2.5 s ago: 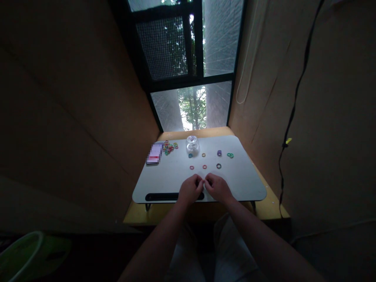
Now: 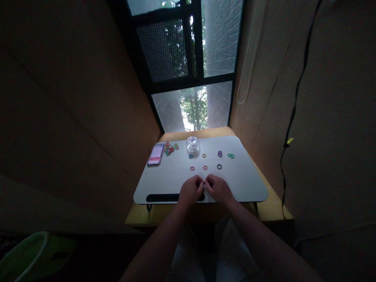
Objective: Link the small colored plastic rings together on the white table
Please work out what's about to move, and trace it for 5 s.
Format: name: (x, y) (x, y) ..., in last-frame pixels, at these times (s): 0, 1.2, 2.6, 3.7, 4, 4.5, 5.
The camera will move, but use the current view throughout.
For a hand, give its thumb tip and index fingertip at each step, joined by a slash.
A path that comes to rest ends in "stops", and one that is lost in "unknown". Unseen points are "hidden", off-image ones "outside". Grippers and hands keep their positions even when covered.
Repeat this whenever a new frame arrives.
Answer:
small yellow plastic ring: (204, 181) (205, 181) (201, 183) (194, 177) (193, 177) (197, 178) (203, 182)
left hand: (203, 183)/(202, 185) (203, 184)/(202, 185) (200, 179)/(200, 182) (192, 173)/(192, 175) (191, 172)/(191, 175) (195, 175)/(195, 177) (202, 180)/(201, 182)

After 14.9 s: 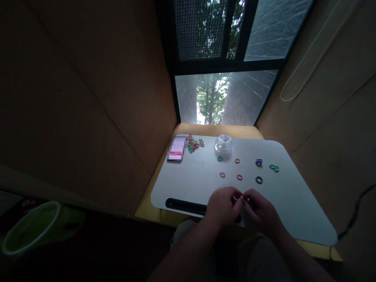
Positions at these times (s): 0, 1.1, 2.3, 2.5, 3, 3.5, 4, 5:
small yellow plastic ring: (243, 197) (241, 198) (241, 195) (241, 196) (241, 196) (240, 192) (256, 178) (237, 160)
left hand: (241, 200)/(242, 197) (240, 200)/(241, 197) (239, 201)/(240, 198) (239, 201)/(240, 198) (239, 201)/(240, 197) (237, 195)/(238, 194) stops
right hand: (244, 202)/(243, 202) (242, 203)/(241, 200) (241, 200)/(241, 198) (242, 203)/(240, 199) (242, 202)/(240, 200) (242, 197)/(242, 199) (256, 181)/(255, 182) (246, 164)/(246, 161)

